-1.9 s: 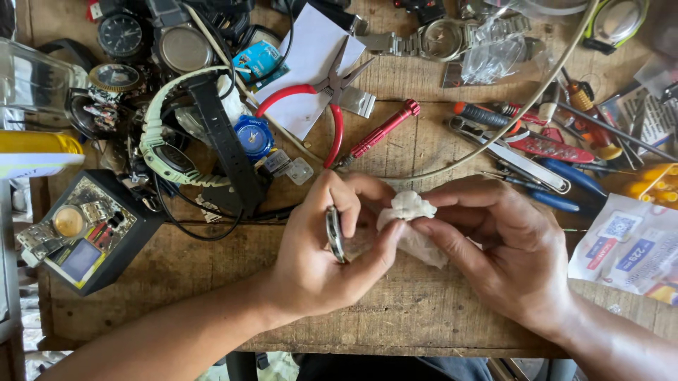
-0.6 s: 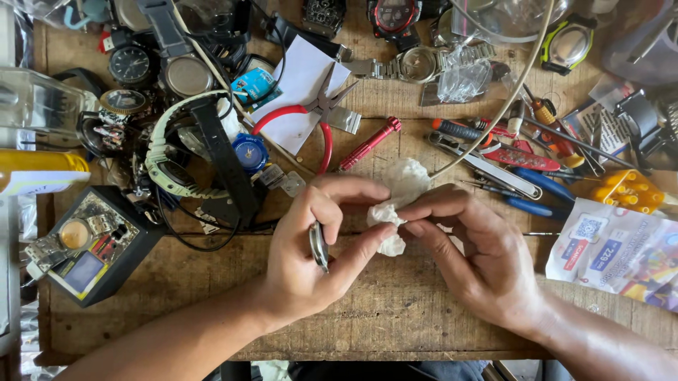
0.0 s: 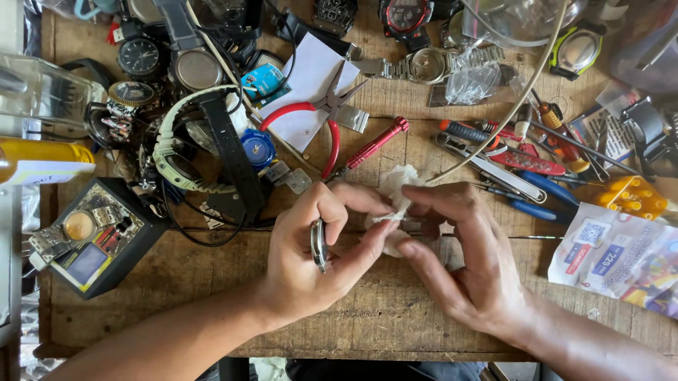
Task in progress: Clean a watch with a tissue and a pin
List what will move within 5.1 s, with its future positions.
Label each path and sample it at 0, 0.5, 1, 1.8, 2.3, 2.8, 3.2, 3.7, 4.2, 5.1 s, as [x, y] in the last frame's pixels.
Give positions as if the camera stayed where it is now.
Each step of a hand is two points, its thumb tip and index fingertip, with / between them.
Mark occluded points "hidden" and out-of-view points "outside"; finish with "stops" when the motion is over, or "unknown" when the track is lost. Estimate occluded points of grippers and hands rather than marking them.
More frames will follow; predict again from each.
silver strapless watch: [318, 243] [321, 241] [334, 274] [303, 225] [313, 226] [326, 215] [364, 220] [372, 236] [372, 244] [371, 242]
crumpled white tissue: [396, 206] [398, 232] [400, 231] [390, 233] [400, 226] [412, 228] [430, 233] [418, 256] [421, 266] [414, 272]
left hand: [384, 228]/[333, 238] [398, 248]/[339, 235] [405, 247]/[351, 262] [379, 231]/[326, 235] [386, 230]/[329, 235] [381, 223]/[352, 222] [385, 240]/[370, 227] [386, 263]/[373, 248] [385, 272]/[377, 259] [388, 272]/[382, 249]
right hand: [406, 248]/[413, 191] [431, 238]/[417, 237] [427, 246]/[424, 236] [400, 232]/[402, 212] [394, 243]/[406, 210] [412, 227]/[413, 202] [419, 237]/[421, 215] [413, 251]/[396, 244] [414, 263]/[400, 254] [414, 262]/[397, 254]

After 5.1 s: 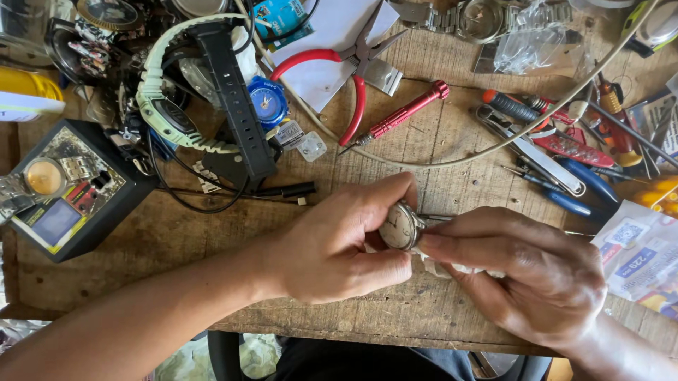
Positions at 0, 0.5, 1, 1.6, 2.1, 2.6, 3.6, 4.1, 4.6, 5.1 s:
crumpled white tissue: [449, 266] [448, 264] [452, 263] [472, 254] [463, 266] [454, 266] [445, 267] [469, 250] [456, 269] [452, 273]
left hand: [417, 262]/[413, 235] [419, 256]/[407, 240] [422, 263]/[413, 247] [414, 256]/[400, 239] [405, 257]/[399, 231] [414, 262]/[399, 239] [419, 265]/[404, 241] [420, 264]/[408, 249] [417, 261]/[407, 238] [420, 263]/[405, 240]
right hand: [449, 254]/[431, 243] [448, 257]/[442, 239] [436, 257]/[434, 243] [459, 244]/[449, 231] [465, 262]/[436, 245] [445, 259]/[435, 242] [433, 261]/[424, 245] [452, 243]/[467, 232] [437, 258]/[439, 243] [431, 264]/[432, 246]

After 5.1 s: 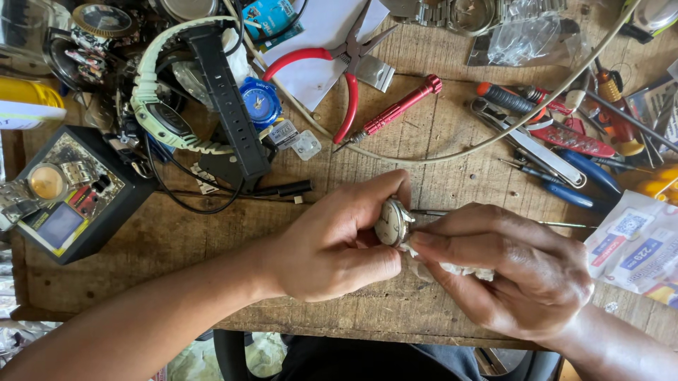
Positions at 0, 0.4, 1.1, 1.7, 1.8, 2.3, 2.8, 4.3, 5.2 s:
crumpled white tissue: [445, 267] [446, 269] [447, 268] [445, 270] [447, 269] [464, 246] [464, 255] [459, 254] [461, 265]
right hand: [424, 258]/[424, 239] [427, 259]/[428, 242] [432, 258]/[430, 244] [430, 260]/[424, 249] [436, 256]/[427, 244] [447, 232]/[453, 216] [445, 255]/[448, 225] [437, 245]/[439, 225] [441, 255]/[432, 236]

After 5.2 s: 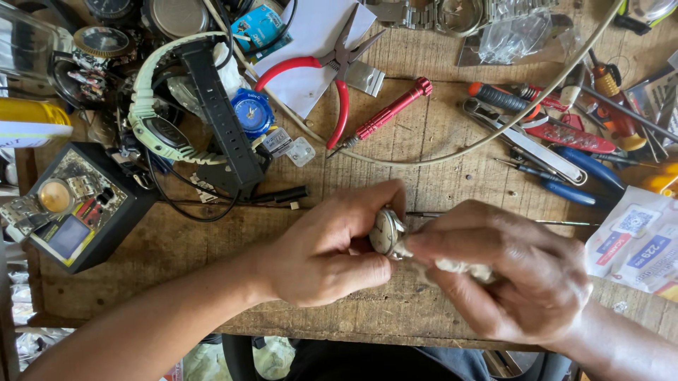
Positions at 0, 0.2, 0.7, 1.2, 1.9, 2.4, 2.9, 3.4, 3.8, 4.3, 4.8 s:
silver strapless watch: [388, 233] [386, 230] [395, 228] [387, 226] [394, 229] [399, 222] [397, 224] [402, 232] [406, 232] [396, 218] [405, 227]
crumpled white tissue: [449, 267] [445, 257] [492, 230] [475, 232] [462, 240] [458, 236] [483, 228] [457, 238] [485, 210] [465, 203] [455, 226]
left hand: [401, 268]/[391, 247] [401, 263]/[389, 243] [405, 255]/[396, 236] [406, 259]/[392, 236] [416, 262]/[404, 250] [423, 250]/[418, 251] [383, 202]/[397, 257] [396, 206]/[398, 253] [390, 216]/[393, 263] [383, 200]/[377, 241] [394, 208]/[387, 243]
right hand: [430, 258]/[421, 238] [429, 250]/[424, 230] [476, 217]/[484, 203] [461, 224]/[465, 210] [445, 230]/[451, 213] [433, 222]/[444, 205] [464, 201]/[484, 202] [437, 231]/[441, 211] [473, 180]/[494, 183] [457, 197]/[470, 181] [435, 219]/[440, 201]

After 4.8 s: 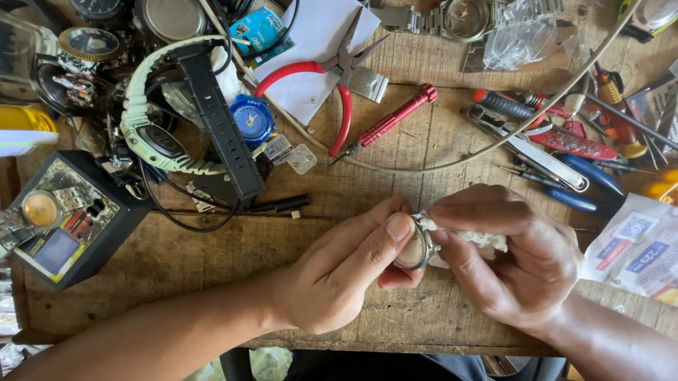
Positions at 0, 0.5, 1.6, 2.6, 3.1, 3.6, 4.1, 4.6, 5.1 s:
silver strapless watch: [413, 243] [408, 237] [404, 237] [425, 246] [380, 208] [368, 223] [359, 226] [360, 231] [361, 222]
crumpled white tissue: [462, 239] [470, 233] [491, 197] [499, 217] [470, 215] [446, 222] [447, 215] [432, 207] [434, 208]
left hand: [402, 224]/[394, 259] [399, 218]/[397, 265] [384, 224]/[414, 197] [409, 246]/[382, 258] [390, 208]/[368, 219] [427, 222]/[418, 220] [419, 218]/[406, 214] [423, 223]/[407, 224] [424, 230]/[404, 184]
right hand: [441, 232]/[446, 213] [457, 219]/[469, 210] [495, 188]/[501, 160] [497, 211]/[508, 195] [472, 214]/[461, 182] [461, 226]/[442, 200] [485, 232]/[454, 189] [469, 233]/[468, 206] [453, 231]/[462, 226]

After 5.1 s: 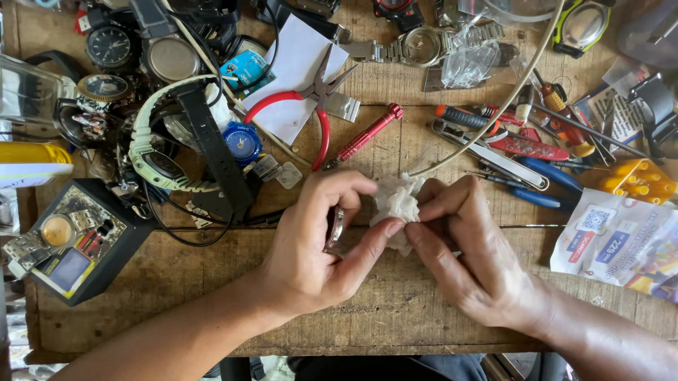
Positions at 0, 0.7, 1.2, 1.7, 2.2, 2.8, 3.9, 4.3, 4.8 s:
silver strapless watch: [336, 225] [345, 232] [346, 244] [347, 256] [345, 229] [367, 228] [374, 245] stops
crumpled white tissue: [398, 210] [390, 218] [382, 205] [400, 226] [395, 205] [417, 241] [396, 244] [413, 237] [397, 242]
left hand: [391, 229]/[370, 190] [402, 246]/[396, 184] [396, 225]/[391, 215] [397, 234]/[399, 214] [373, 240]/[387, 172] [395, 254]/[369, 135] [401, 275]/[390, 162] [394, 262]/[389, 155] [388, 265]/[391, 160]
right hand: [417, 229]/[424, 224] [429, 230]/[426, 217] [417, 231]/[414, 219] [430, 224]/[411, 210] [423, 216]/[419, 200] [443, 219]/[434, 204] [391, 244]/[407, 242] [420, 222]/[433, 212] [395, 239]/[419, 239]

